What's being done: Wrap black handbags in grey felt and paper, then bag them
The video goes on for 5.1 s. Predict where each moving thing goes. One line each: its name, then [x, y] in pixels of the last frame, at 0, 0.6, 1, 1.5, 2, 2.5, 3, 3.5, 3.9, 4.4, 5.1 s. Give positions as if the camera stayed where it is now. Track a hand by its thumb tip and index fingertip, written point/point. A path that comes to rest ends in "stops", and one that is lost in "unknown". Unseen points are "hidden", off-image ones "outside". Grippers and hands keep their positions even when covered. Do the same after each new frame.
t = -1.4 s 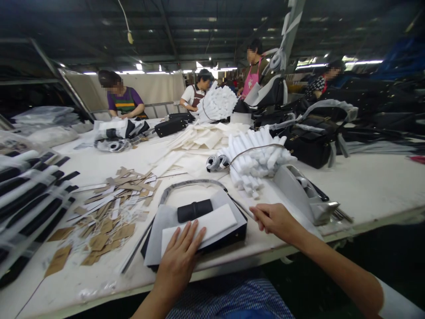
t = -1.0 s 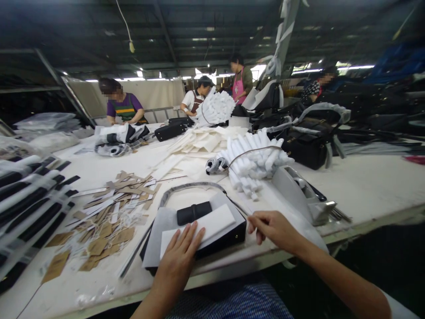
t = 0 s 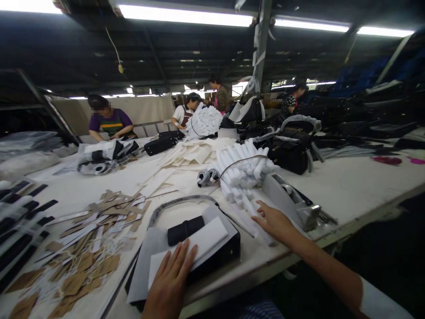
black handbag with grey and white wrapping: [186, 246] [188, 243] [188, 245] [188, 247] [188, 243] [189, 244] [188, 244] [180, 247] [173, 243] [172, 241] [171, 240]
white foam stick: [260, 226] [252, 281] [199, 276] [197, 271] hidden hidden hidden hidden hidden [186, 251] [188, 248]
translucent white paper strip: hidden hidden hidden hidden hidden hidden hidden hidden hidden [267, 212] [257, 245]
left hand: [173, 272]/[196, 248] [179, 263]/[196, 241] [180, 265]/[197, 240] [190, 273]/[197, 248] [193, 260]/[199, 249] [204, 259]/[211, 245] [202, 262]/[210, 246] [192, 265]/[201, 245] [187, 258]/[190, 238] [183, 255]/[187, 234] [178, 255]/[184, 232]
right hand: [255, 216]/[257, 203] [305, 285]/[288, 267] [224, 272]/[212, 266] [227, 269]/[213, 264] [226, 254]/[213, 246] [237, 255]/[228, 253] [234, 250]/[228, 248] [223, 244]/[219, 236] [216, 229]/[214, 225] [277, 215]/[271, 210] [255, 255]/[254, 255]

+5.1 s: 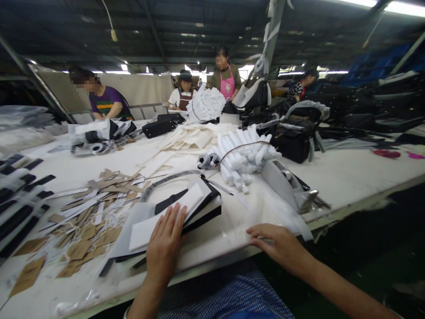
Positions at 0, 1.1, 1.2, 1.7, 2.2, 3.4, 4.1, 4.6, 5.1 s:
black handbag with grey and white wrapping: [171, 215] [182, 214] [183, 213] [194, 219] [192, 223] [184, 223] stops
white foam stick: [188, 222] [196, 229] [198, 229] hidden hidden hidden hidden hidden hidden
translucent white paper strip: [256, 222] [222, 261] [222, 261] [202, 186] hidden [197, 180] [199, 193] [211, 227] [214, 226]
left hand: [179, 228]/[185, 208] [187, 226]/[197, 210] [189, 226]/[198, 210] [207, 234]/[214, 218] [204, 240]/[212, 225] [189, 243]/[201, 229] [191, 244]/[201, 228] [191, 244]/[200, 228] [192, 247]/[205, 230]
right hand: [252, 231]/[250, 231] [220, 176]/[215, 178] [222, 175]/[216, 178] [201, 184]/[201, 184] unknown

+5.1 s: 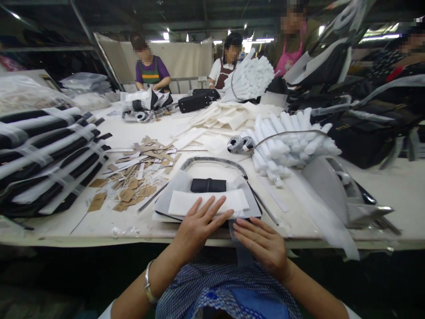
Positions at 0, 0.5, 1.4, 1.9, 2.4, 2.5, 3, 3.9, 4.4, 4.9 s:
left hand: [215, 222]/[230, 211] [220, 230]/[236, 220] [228, 222]/[236, 219] [228, 222]/[235, 218] [228, 222]/[236, 218] [228, 222]/[235, 218] [228, 223]/[234, 218] [227, 223]/[233, 217] [229, 223]/[234, 219] [228, 223]/[231, 221]
right hand: [251, 242]/[234, 235] [243, 239]/[238, 229] [265, 248]/[249, 239] [250, 260]/[235, 253] [254, 274]/[233, 267] [254, 275]/[233, 269] [243, 227]/[232, 228] [239, 247]/[237, 230] [252, 270]/[232, 264] [245, 212]/[233, 207]

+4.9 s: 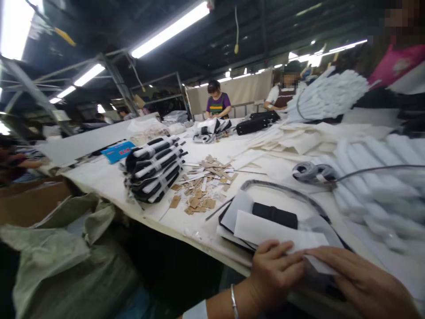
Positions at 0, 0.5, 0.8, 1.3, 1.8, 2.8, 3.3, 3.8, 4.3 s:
translucent white paper strip: [320, 257] [312, 254] [310, 250] [319, 255] [317, 253] [317, 254] [319, 252] [314, 250] [310, 249]
piece of clear tape: hidden hidden hidden hidden hidden hidden outside [327, 260] [303, 245]
left hand: [299, 268]/[303, 268] [297, 263]/[306, 258] [297, 266]/[313, 262] [290, 265]/[314, 264] [289, 263]/[311, 263] [287, 263]/[314, 265] [292, 267]/[313, 263] [299, 268]/[313, 262] [299, 269]/[311, 263]
right hand: [327, 265]/[305, 250] [307, 246]/[312, 252] [307, 242]/[307, 235] outside outside unknown

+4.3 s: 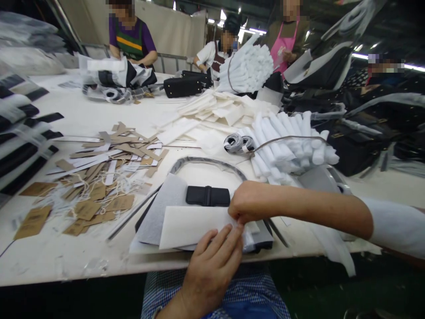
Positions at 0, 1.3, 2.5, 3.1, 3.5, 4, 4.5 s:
black handbag with grey and white wrapping: [205, 218] [205, 218] [205, 218] [208, 217] [212, 205] [208, 201] [204, 194]
white foam stick: hidden hidden hidden [206, 251] [213, 232] [216, 224] [219, 213]
translucent white paper strip: [244, 229] [244, 230] [247, 230] [246, 230] [249, 214] [248, 208] [241, 190]
left hand: [236, 258]/[245, 242] [241, 259]/[247, 245] [238, 258]/[247, 243] [187, 251]/[208, 236] [189, 230]/[204, 217] [193, 237]/[204, 216] [188, 231]/[196, 213]
right hand: [239, 224]/[241, 219] [230, 199]/[230, 190] [228, 194]/[221, 189] [243, 251]/[234, 233] [255, 231]/[244, 220] [247, 266]/[245, 249] [270, 233]/[262, 215]

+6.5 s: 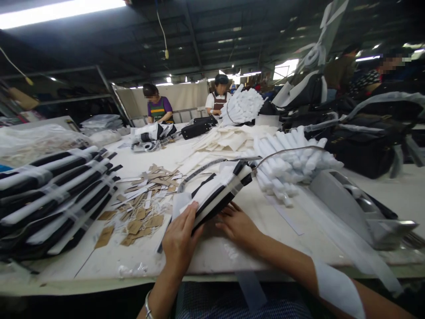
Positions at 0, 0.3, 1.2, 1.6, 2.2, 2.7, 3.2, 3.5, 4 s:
black handbag with grey and white wrapping: [209, 197] [215, 198] [234, 238] [227, 235] [228, 224] [228, 233] stops
translucent white paper strip: [231, 181] [241, 179] [278, 233] [274, 227] [268, 220] [272, 221] [272, 221] hidden hidden
translucent white paper strip: [236, 257] [236, 265] [207, 204] [202, 203] [204, 234] [228, 257] [228, 266] [226, 251] [226, 251]
left hand: [198, 221]/[196, 203] [207, 222]/[207, 204] [236, 269]/[245, 251] [233, 266]/[243, 248] [234, 264]/[239, 254] [229, 272]/[234, 260] [230, 273]/[237, 257] [228, 271]/[237, 254] [227, 270]/[236, 252]
right hand: [215, 229]/[211, 214] [214, 242]/[210, 222] [201, 195]/[204, 194] [202, 192]/[204, 193] [223, 245]/[218, 249] [238, 255]/[233, 258] [246, 276]/[240, 275] [220, 223]/[215, 216] [213, 215]/[210, 216]

